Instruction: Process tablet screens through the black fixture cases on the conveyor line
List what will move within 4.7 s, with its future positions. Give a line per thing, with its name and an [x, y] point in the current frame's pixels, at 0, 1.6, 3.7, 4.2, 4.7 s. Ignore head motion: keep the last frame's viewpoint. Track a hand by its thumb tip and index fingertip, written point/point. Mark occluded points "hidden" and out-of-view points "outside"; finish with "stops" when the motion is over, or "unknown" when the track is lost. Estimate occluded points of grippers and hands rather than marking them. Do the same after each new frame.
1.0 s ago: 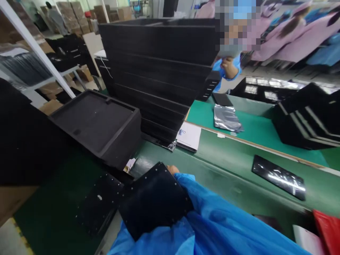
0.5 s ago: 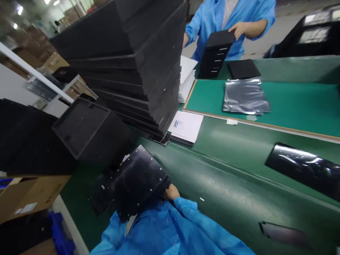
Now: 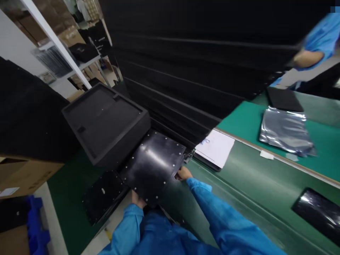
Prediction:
black hinged fixture case: [154, 167] [226, 221] [214, 216] stops
glossy black tablet screen: [320, 213] [320, 213] [297, 200] [267, 222] [241, 241]
left hand: [141, 177]/[146, 175] outside/[245, 228] [105, 160]/[100, 148] [107, 123]/[101, 120] [196, 223]/[199, 219]
right hand: [175, 171]/[174, 175] outside [315, 213]/[301, 204] unknown

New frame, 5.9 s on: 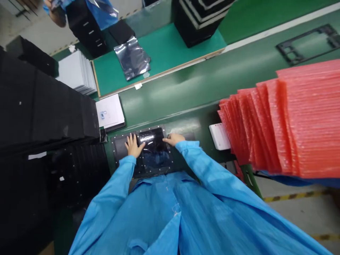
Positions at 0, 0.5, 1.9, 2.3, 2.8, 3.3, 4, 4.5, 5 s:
black hinged fixture case: [144, 152] [146, 153] [153, 153] [155, 152] [155, 152] hidden hidden hidden hidden
black hinged fixture case with white sticker: [61, 176] [61, 176] [61, 176] [61, 176] [70, 178] [149, 156] [156, 149] [156, 152] [139, 160]
glossy black tablet screen: hidden hidden hidden hidden hidden hidden hidden [164, 148] [154, 155]
left hand: [144, 146]/[136, 137] [153, 155]/[152, 146] [166, 177]/[158, 162] [110, 174]/[103, 164] [61, 173]/[50, 176] [128, 155]/[134, 154] [177, 163]/[161, 147] [162, 167]/[150, 147] [123, 164]/[113, 156]
right hand: [162, 142]/[169, 145] [157, 133]/[155, 131] [160, 151]/[160, 153] [173, 149]/[172, 148] [84, 184]/[91, 169] [157, 154]/[161, 148] [176, 153]/[173, 145] [175, 161]/[169, 151] [155, 150]/[159, 151]

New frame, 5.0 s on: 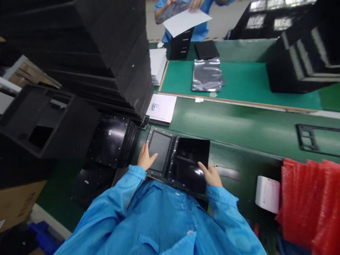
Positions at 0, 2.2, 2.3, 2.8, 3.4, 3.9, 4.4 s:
black hinged fixture case with white sticker: [173, 159] [177, 159] [179, 158] [174, 157] [171, 158] [170, 154] [170, 158]
glossy black tablet screen: [190, 164] outside stops
left hand: [156, 154]/[148, 142] [162, 169]/[162, 158] [165, 176]/[164, 164] [164, 178]/[162, 171] [165, 175]/[165, 170] [168, 174]/[165, 171] [165, 172]/[164, 168]
right hand: [196, 160]/[195, 163] [212, 151]/[213, 145] [209, 150]/[212, 143] [205, 143]/[204, 140] [205, 156]/[208, 149] [197, 190]/[197, 184] [201, 192]/[200, 190]

